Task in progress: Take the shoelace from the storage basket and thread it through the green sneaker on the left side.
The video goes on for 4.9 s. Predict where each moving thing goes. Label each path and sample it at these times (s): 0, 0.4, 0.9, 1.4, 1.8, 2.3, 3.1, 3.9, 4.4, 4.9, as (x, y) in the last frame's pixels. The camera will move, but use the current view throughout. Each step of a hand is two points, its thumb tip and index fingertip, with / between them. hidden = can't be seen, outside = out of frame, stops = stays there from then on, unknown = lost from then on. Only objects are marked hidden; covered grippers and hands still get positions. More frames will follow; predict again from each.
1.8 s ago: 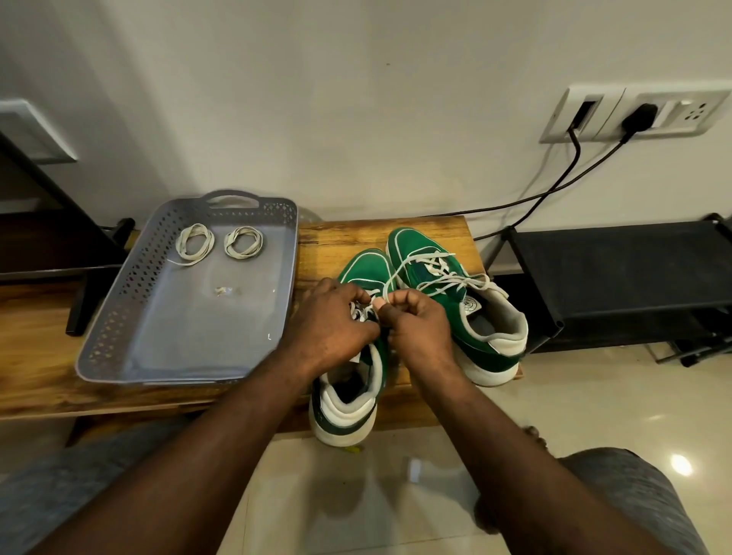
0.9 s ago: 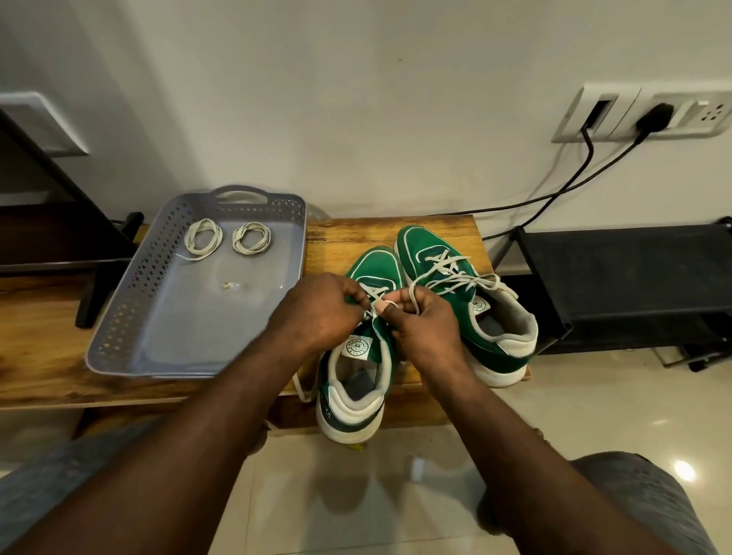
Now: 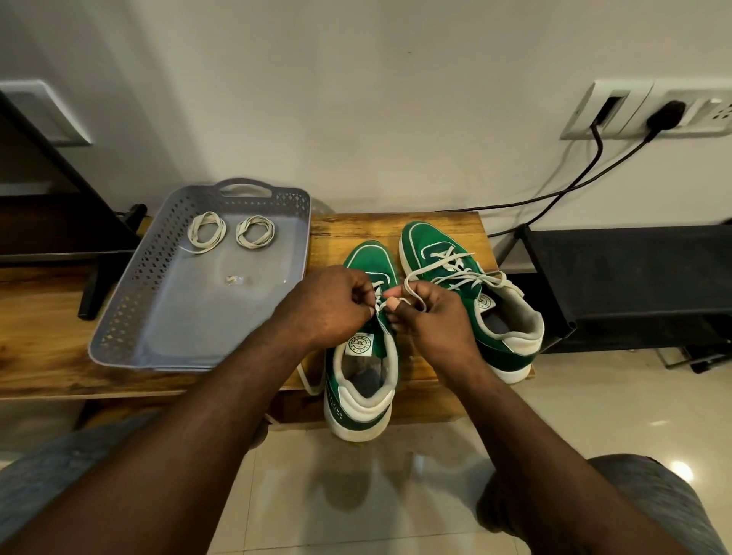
green and white sneaker: (361, 342) (362, 342) (355, 345) (354, 344) (364, 342) (363, 346) (359, 396) (365, 347) (360, 342) (353, 343)
white shoelace: (381, 298) (383, 297) (379, 295) (379, 297) (379, 297) (369, 304) (433, 319) (364, 311) (354, 306) (355, 303)
left hand: (368, 305)/(376, 304) (374, 308)/(374, 308) (359, 302)/(362, 310) (364, 301)/(367, 303) (365, 298)/(366, 297) (318, 307)/(346, 298) (413, 316)/(423, 322) (362, 328)/(347, 319) (337, 318)/(336, 323) (341, 316)/(342, 317)
right hand: (392, 302)/(386, 296) (392, 298)/(388, 304) (378, 302)/(380, 307) (394, 310)/(391, 313) (392, 296)/(394, 298) (457, 258)/(431, 259) (505, 252)/(444, 261) (418, 276)/(421, 289) (363, 311)/(353, 300) (353, 329)/(351, 319)

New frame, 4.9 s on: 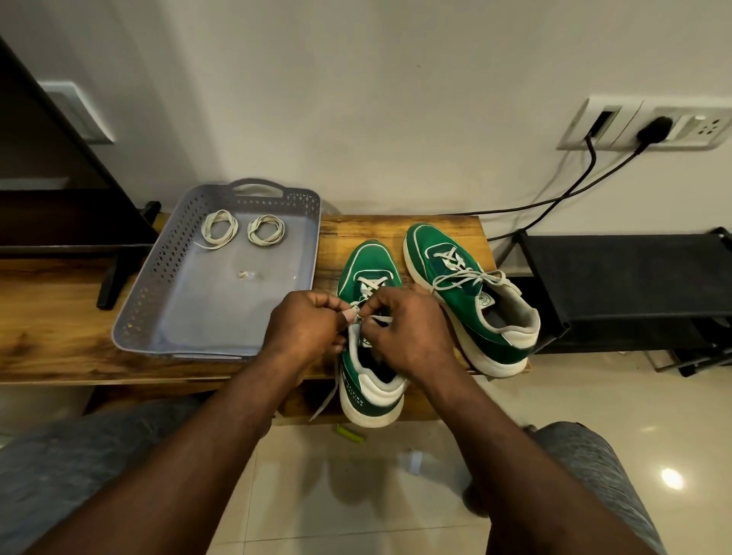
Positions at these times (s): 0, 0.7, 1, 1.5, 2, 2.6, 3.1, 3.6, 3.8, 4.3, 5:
left hand: (351, 309)/(353, 310) (353, 301)/(356, 312) (353, 300)/(354, 313) (320, 286)/(310, 295) (360, 293)/(349, 313) (270, 245)/(261, 240) (360, 306)/(363, 303) (297, 328)/(295, 315) (344, 311)/(348, 287) (340, 317)/(340, 307) (350, 290)/(354, 296)
right hand: (362, 321)/(361, 311) (374, 316)/(372, 310) (372, 312)/(375, 309) (393, 302)/(392, 282) (405, 278)/(401, 263) (392, 309)/(404, 268) (397, 313)/(400, 275) (405, 309)/(412, 275) (400, 308)/(408, 279) (401, 309)/(408, 282) (389, 312)/(400, 297)

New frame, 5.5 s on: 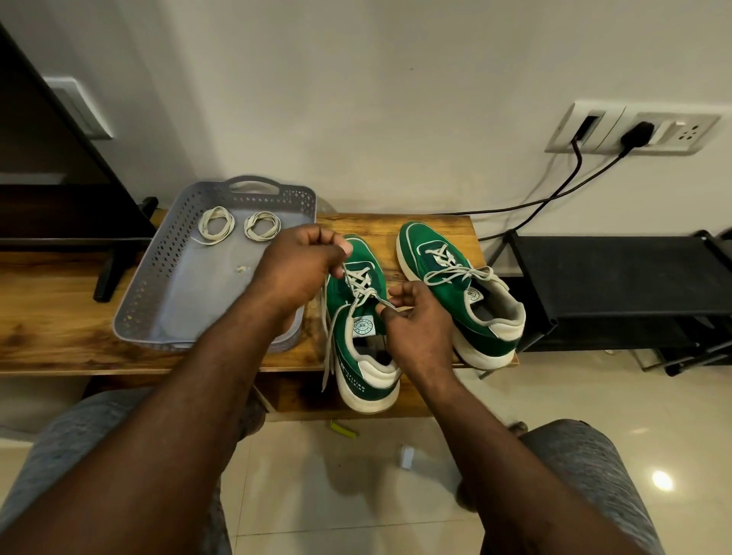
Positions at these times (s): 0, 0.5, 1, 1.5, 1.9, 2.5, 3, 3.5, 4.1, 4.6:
white shoelace: (360, 292) (369, 266) (388, 282) (382, 281) (378, 293) (372, 293) (361, 292) (359, 292) (374, 281) (383, 283)
left hand: (342, 249)/(347, 251) (372, 238)/(383, 196) (374, 282)/(372, 296) (364, 282)/(386, 287) (381, 282)/(385, 292) (372, 280)/(374, 290) (357, 295)/(345, 310) (330, 299)/(335, 303) (381, 258)/(380, 276) (385, 271)/(388, 282)
right hand: (379, 303)/(389, 291) (383, 269)/(378, 270) (419, 264)/(403, 263) (427, 263)/(413, 257) (429, 275)/(465, 255) (385, 293)/(379, 308) (381, 300)/(378, 309) (381, 301)/(381, 302) (413, 273)/(394, 282) (400, 282)/(386, 294)

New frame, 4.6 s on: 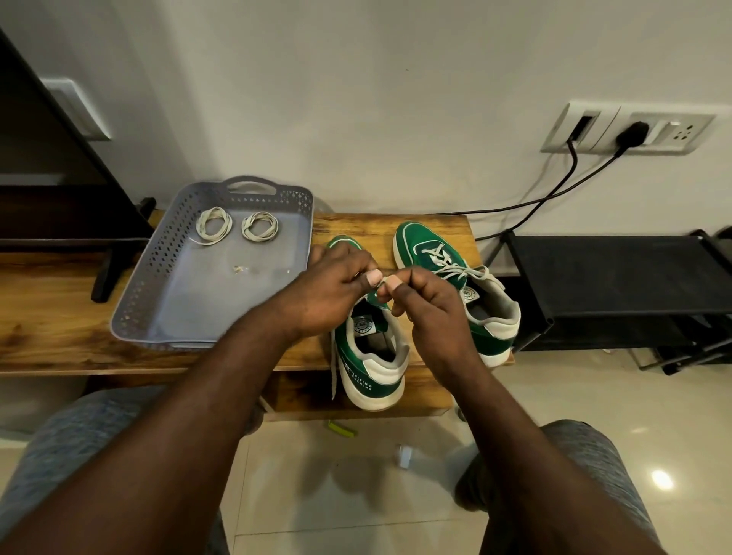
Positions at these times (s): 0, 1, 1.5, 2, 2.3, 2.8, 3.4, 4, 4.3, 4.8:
white shoelace: (379, 283) (357, 290) (366, 290) (368, 293) (368, 291) (367, 292) (362, 288) (370, 283) (390, 292) (388, 293)
left hand: (381, 270)/(384, 282) (348, 271)/(347, 281) (369, 294)/(365, 298) (367, 297)/(368, 303) (366, 298)/(367, 304) (366, 298)/(365, 304) (371, 295)/(370, 308) (374, 290)/(377, 285) (376, 296)/(384, 297) (367, 303)/(385, 288)
right hand: (395, 282)/(381, 293) (377, 304)/(383, 297) (385, 308)/(380, 307) (388, 313)/(381, 310) (386, 310)/(381, 309) (382, 310)/(378, 303) (385, 300)/(378, 299) (386, 294)/(384, 302) (434, 264)/(429, 270) (449, 245)/(442, 254)

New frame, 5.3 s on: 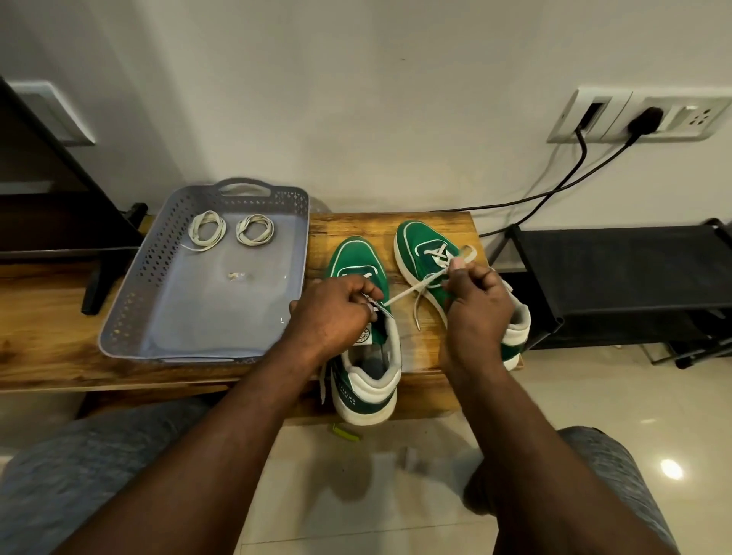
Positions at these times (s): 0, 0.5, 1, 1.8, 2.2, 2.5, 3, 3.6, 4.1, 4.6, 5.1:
white shoelace: (387, 301) (380, 302) (371, 294) (372, 297) (372, 303) (369, 287) (358, 266) (359, 266) (353, 266) (348, 266) (346, 265)
left hand: (369, 309)/(392, 288) (360, 325)/(380, 290) (375, 292)/(358, 317) (352, 303)/(350, 308) (346, 268)/(373, 245) (364, 180)/(374, 171) (337, 117)/(358, 127) (334, 98)/(340, 76) (320, 75)/(330, 77) (322, 75)/(329, 70) (347, 117)/(342, 103)
right hand: (454, 265)/(450, 268) (425, 286)/(423, 291) (394, 293)/(392, 307) (408, 291)/(401, 301) (445, 269)/(424, 272) (470, 193)/(444, 189) (406, 114)/(383, 120) (392, 93)/(365, 104) (374, 87)/(348, 93) (369, 76)/(343, 79) (363, 120)/(346, 134)

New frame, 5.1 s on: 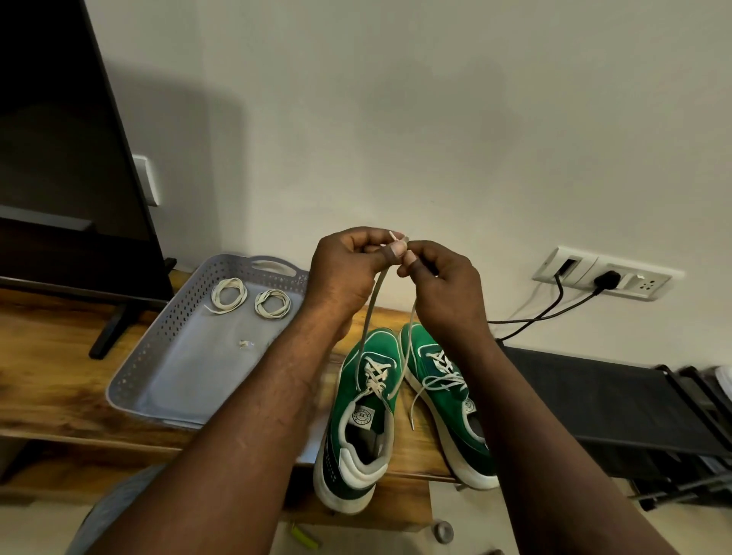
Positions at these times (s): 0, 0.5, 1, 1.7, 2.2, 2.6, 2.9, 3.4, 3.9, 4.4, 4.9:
white shoelace: (375, 362) (381, 365) (383, 357) (384, 373) (377, 386) (379, 386) (376, 387) (370, 392) (381, 390) (385, 383) (387, 380)
left hand: (400, 248)/(397, 236) (413, 273)/(402, 277) (411, 288)/(407, 297) (402, 352)/(392, 352) (330, 367)/(326, 365) (372, 393)/(376, 378) (369, 399)/(361, 392) (350, 391)/(348, 386) (368, 382)/(381, 387) (383, 372)/(391, 365) (383, 370)/(397, 358)
right hand: (411, 252)/(396, 259) (414, 281)/(407, 281) (414, 307)/(421, 293) (456, 329)/(443, 329) (435, 389)/(435, 409) (387, 402)/(395, 391) (383, 405)/(391, 406) (394, 401)/(404, 412) (412, 382)/(396, 374) (404, 367)/(397, 358) (398, 373)/(396, 356)

